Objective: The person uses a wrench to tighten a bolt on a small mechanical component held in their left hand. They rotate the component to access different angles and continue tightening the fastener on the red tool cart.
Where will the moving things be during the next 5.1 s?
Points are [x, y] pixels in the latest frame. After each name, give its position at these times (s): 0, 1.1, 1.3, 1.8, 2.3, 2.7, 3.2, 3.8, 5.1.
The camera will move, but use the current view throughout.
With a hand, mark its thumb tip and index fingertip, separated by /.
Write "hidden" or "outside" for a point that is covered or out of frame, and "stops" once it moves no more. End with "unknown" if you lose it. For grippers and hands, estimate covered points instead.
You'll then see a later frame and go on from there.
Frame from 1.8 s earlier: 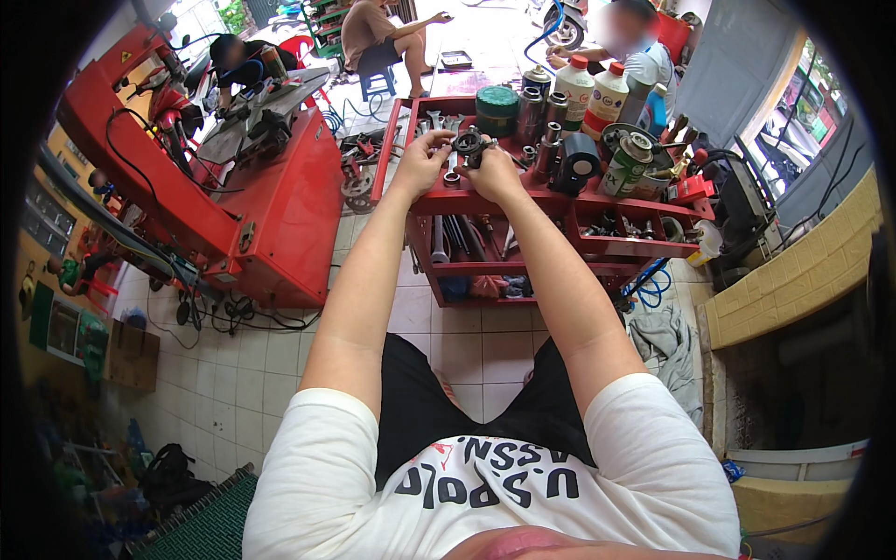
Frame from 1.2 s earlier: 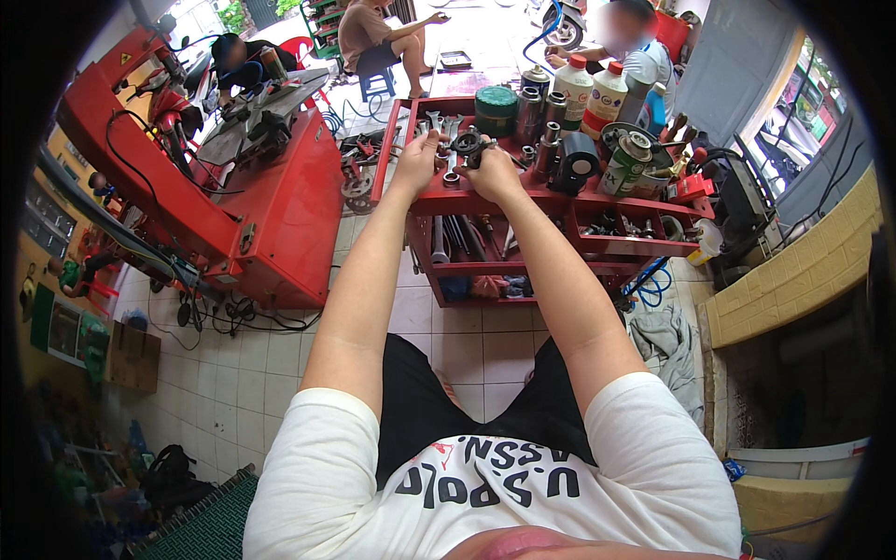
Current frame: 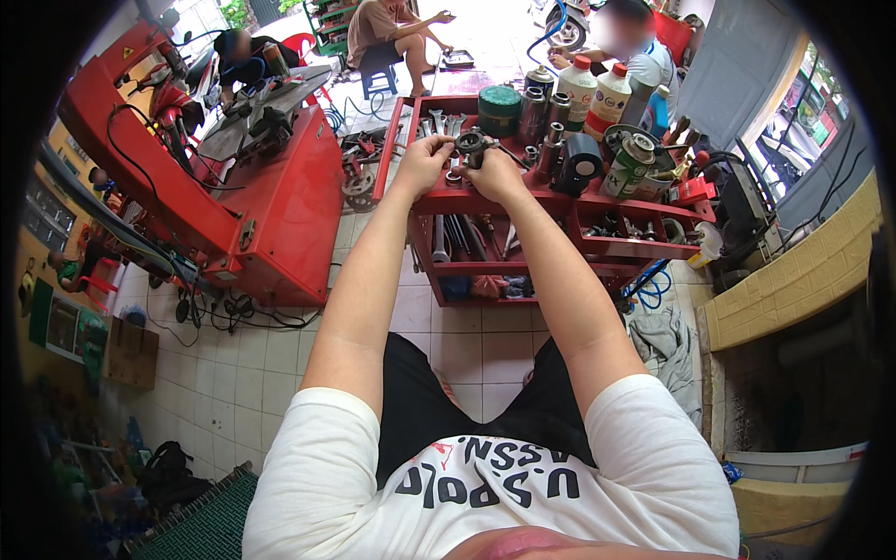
left hand: [453, 146]/[458, 143] [443, 138]/[448, 136] [446, 140]/[450, 137] [446, 142]/[449, 138] [446, 142]/[450, 139] [446, 143]/[451, 139] [439, 135]/[445, 138] stops
right hand: [459, 172]/[477, 159] [484, 139]/[482, 144] stops

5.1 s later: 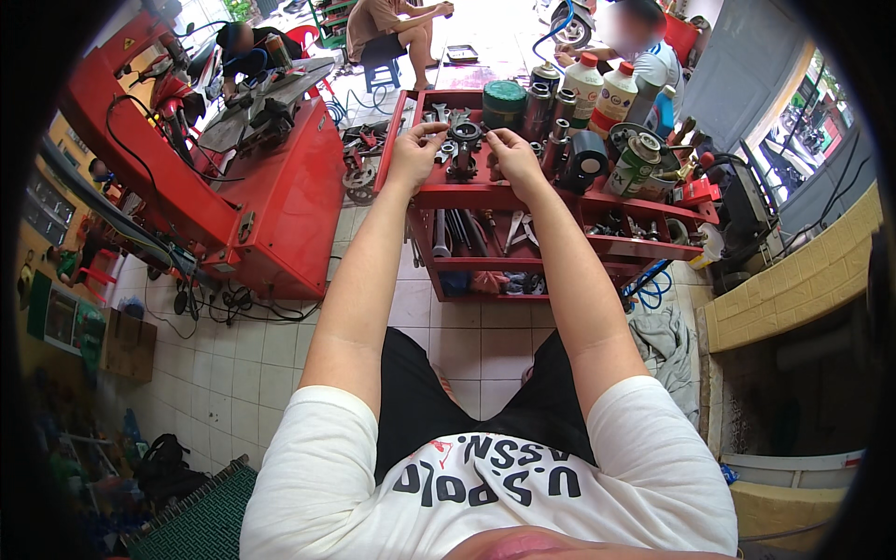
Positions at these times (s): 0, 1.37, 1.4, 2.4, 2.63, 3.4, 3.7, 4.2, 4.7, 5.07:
small metal mechanical component: [463, 146] [466, 147] [466, 147] [465, 149] [464, 149] [460, 144] [425, 126] [418, 133] stops
left hand: [445, 133]/[446, 128] [447, 135]/[446, 126] [447, 135]/[446, 126] [446, 134]/[446, 128] [449, 134]/[447, 126] [470, 156]/[448, 118] [435, 123]/[405, 113] [424, 117]/[402, 118] stops
right hand: [487, 134]/[482, 140] [489, 135]/[484, 140] [489, 136]/[484, 140] [490, 134]/[485, 146] [489, 133]/[484, 146] [489, 131]/[480, 142] [475, 146]/[481, 142] [492, 133]/[496, 135] [496, 123]/[499, 126] [482, 114]/[486, 105]

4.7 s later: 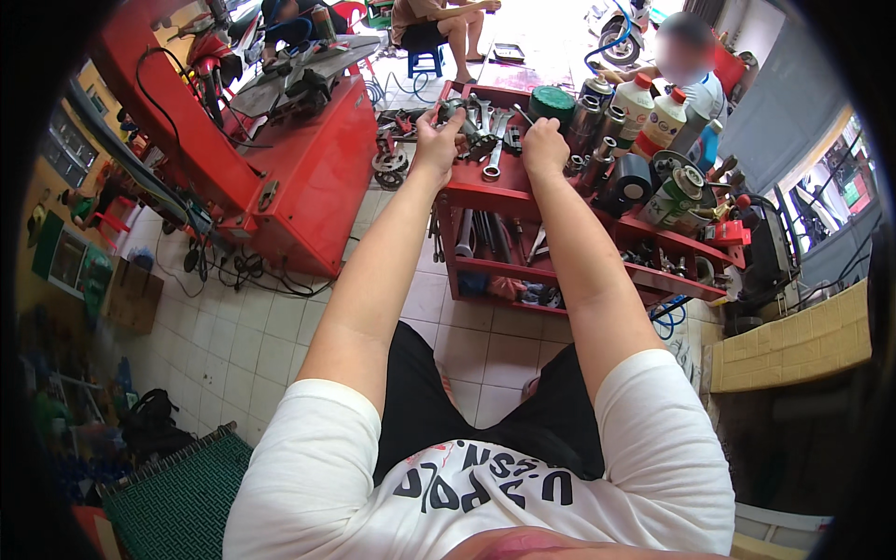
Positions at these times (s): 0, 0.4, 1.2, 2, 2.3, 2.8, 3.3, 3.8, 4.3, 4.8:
small metal mechanical component: [456, 123] [457, 121] [455, 127] [478, 129] stops
slim metal wrench: [526, 118] [524, 99] [504, 114] [511, 109] [534, 104] [513, 116] [511, 116] [502, 113] [499, 110] [530, 101]
left hand: [463, 110]/[441, 110] [461, 111]/[440, 111] [444, 106]/[439, 113] [490, 128]/[455, 107] [495, 144]/[465, 108] [491, 139]/[458, 108] [495, 148]/[454, 106] [499, 147]/[454, 104] [498, 147]/[453, 104] [494, 139]/[460, 106]
right hand: [538, 129]/[540, 131] [526, 117]/[531, 109] [511, 119]/[510, 114] [518, 114]/[518, 109] [528, 114]/[530, 114] [511, 124]/[514, 125] [512, 126]/[516, 127] [506, 125]/[511, 122] [503, 122]/[507, 119] [522, 112]/[526, 115]

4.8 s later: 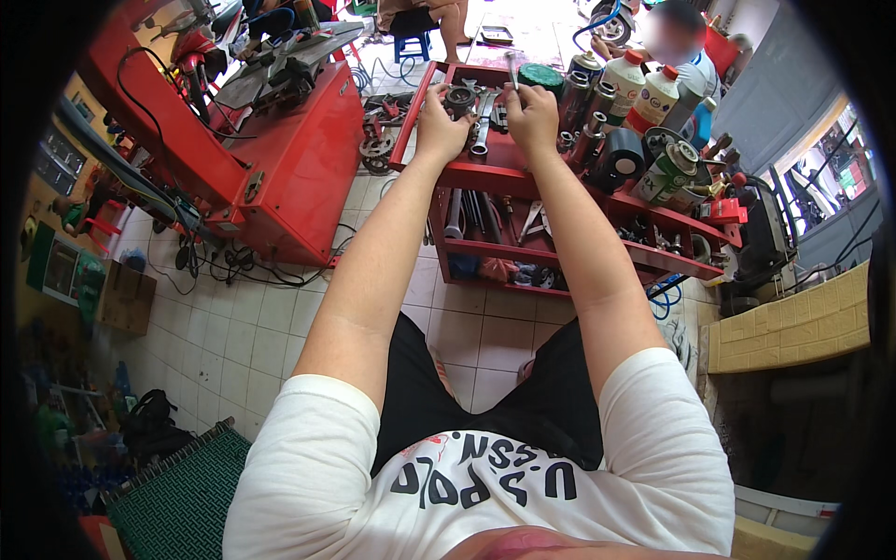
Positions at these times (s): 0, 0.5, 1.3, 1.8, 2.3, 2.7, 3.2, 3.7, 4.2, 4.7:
small metal mechanical component: [459, 105] [428, 106] [439, 92] [440, 84] [438, 90] [431, 73] [437, 79] [438, 79] [442, 77] [434, 79]
slim metal wrench: [515, 78] [516, 104] [509, 87] [490, 97] [484, 97] [477, 98] [477, 103] stops
left hand: [479, 118]/[444, 86] [415, 84]/[400, 95] [429, 72]/[433, 85] [417, 71]/[435, 78] [413, 73]/[433, 83] [406, 61]/[423, 68] [418, 63]/[429, 72] [424, 61]/[426, 70] [427, 65]/[431, 71] [432, 63]/[437, 67]
right hand: [506, 89]/[512, 92] [514, 94]/[514, 79] [511, 96]/[517, 89] [496, 112]/[497, 110] [488, 113]/[491, 109] [486, 113]/[486, 107] [488, 119]/[489, 113] stops

